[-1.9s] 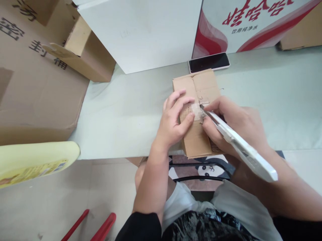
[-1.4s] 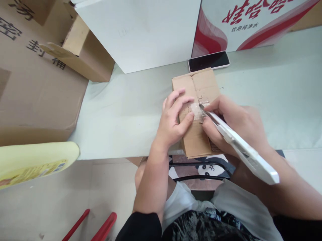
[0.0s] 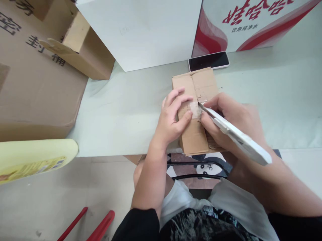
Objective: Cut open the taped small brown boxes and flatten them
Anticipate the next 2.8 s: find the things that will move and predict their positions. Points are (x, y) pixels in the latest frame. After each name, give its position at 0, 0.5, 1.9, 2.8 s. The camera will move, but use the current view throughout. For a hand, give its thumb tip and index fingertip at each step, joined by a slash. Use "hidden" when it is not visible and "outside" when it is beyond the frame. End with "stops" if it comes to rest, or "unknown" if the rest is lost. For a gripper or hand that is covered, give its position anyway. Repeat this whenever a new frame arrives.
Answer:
white utility knife: (233, 133) (262, 137) (206, 120) (206, 120)
small brown box with torn surface: (197, 109) (197, 111) (186, 110) (190, 88)
left hand: (196, 114)/(193, 100) (194, 114)/(192, 100) (170, 105)/(152, 99) (169, 103)/(159, 95)
right hand: (202, 114)/(205, 112) (215, 118)/(218, 120) (215, 113)/(206, 110) (216, 98)/(224, 100)

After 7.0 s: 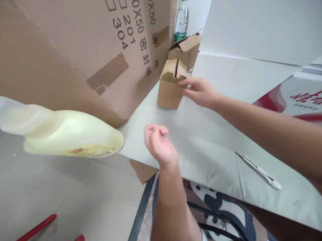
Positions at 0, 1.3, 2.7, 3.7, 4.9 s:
white utility knife: (259, 171) (259, 171) (259, 171) outside outside
small plain brown taped box: (172, 84) outside outside outside outside
left hand: (160, 127)/(160, 132) (250, 136)/(232, 116) (230, 139)/(219, 140) (280, 147)/(272, 143) (296, 153)/(279, 147)
right hand: (185, 91)/(178, 87) (308, 195)/(314, 184) (317, 184)/(303, 166) outside (319, 173)/outside

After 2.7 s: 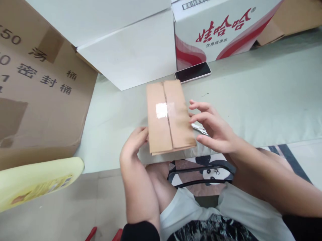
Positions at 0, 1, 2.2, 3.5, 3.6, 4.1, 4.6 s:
white utility knife: (200, 129) (256, 93) (209, 133) (233, 120) (234, 115) (200, 105) (200, 105)
small plain brown taped box: (170, 117) (179, 121) (165, 125) (170, 124) (166, 123) (162, 125) (164, 112)
left hand: (153, 122)/(150, 125) (171, 116)/(174, 112) (177, 117)/(177, 113) (173, 116)/(173, 114) (162, 113)/(164, 115) (144, 115)/(150, 123) (155, 119)/(150, 114)
right hand: (192, 137)/(186, 125) (241, 85)/(247, 95) (191, 127)/(193, 127) (226, 113)/(227, 120) (219, 104)/(221, 111) (199, 126)/(192, 123) (196, 129)/(184, 106)

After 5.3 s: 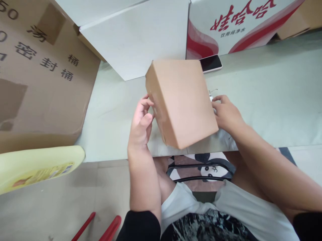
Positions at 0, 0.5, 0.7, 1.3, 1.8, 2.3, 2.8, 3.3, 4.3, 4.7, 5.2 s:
white utility knife: (213, 102) (228, 107) (228, 99) outside (291, 104) (292, 105) (216, 115) (205, 123) stops
small plain brown taped box: (181, 102) (190, 87) (192, 85) (203, 92) (209, 94) (208, 95) (173, 86) (171, 85) (184, 92) (177, 112) (202, 130)
left hand: (152, 116)/(152, 108) (187, 124)/(180, 109) (187, 123)/(182, 106) (209, 125)/(209, 115) (228, 136)/(238, 130) (228, 130)/(230, 123) (152, 113)/(154, 113) (175, 110)/(158, 100) (163, 119)/(151, 105) unknown
right hand: (207, 112)/(205, 110) (223, 103)/(219, 94) (224, 103)/(216, 92) (265, 77)/(279, 69) (228, 91)/(230, 88) (240, 92)/(250, 91) (214, 111)/(207, 104) (201, 114)/(196, 104) (218, 92)/(212, 94) (224, 108)/(205, 104) (250, 97)/(215, 95)

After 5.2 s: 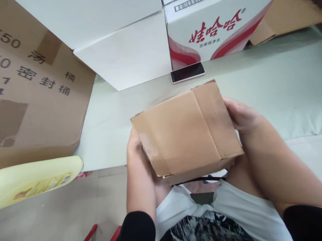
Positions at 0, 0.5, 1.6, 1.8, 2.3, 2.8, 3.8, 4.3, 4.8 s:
small plain brown taped box: (186, 133) (171, 97) (244, 38) stops
small brown box with printed flap: hidden hidden (79, 60) (79, 60) (79, 60) hidden (137, 134) (140, 132) (143, 131)
right hand: (218, 102)/(197, 100) (210, 106)/(199, 102) outside (261, 39)/(264, 35) (91, 96)/(87, 95) unknown

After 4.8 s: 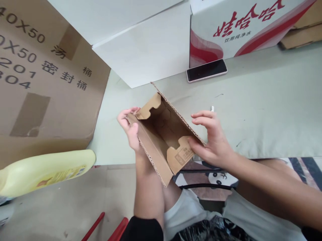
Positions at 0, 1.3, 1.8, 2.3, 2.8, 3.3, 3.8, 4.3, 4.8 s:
white utility knife: (213, 110) (213, 110) (211, 128) (271, 95) (241, 118) (234, 132) (230, 135) (242, 134) (218, 138)
small brown box with printed flap: (164, 134) (172, 124) (169, 125) (177, 124) (193, 128) (191, 129) (192, 128) (190, 129) (189, 128)
left hand: (134, 121)/(130, 111) (139, 114)/(139, 105) (152, 119)/(152, 110) (159, 118)/(160, 108) (177, 123)/(177, 110) (177, 123)/(176, 111) stops
right hand: (193, 138)/(188, 124) (195, 140)/(182, 132) (208, 121)/(206, 111) (224, 83)/(221, 96) (195, 110)/(189, 109) (197, 121)/(196, 119) (196, 124)/(197, 122) (206, 126)/(208, 129) (192, 125)/(194, 124)

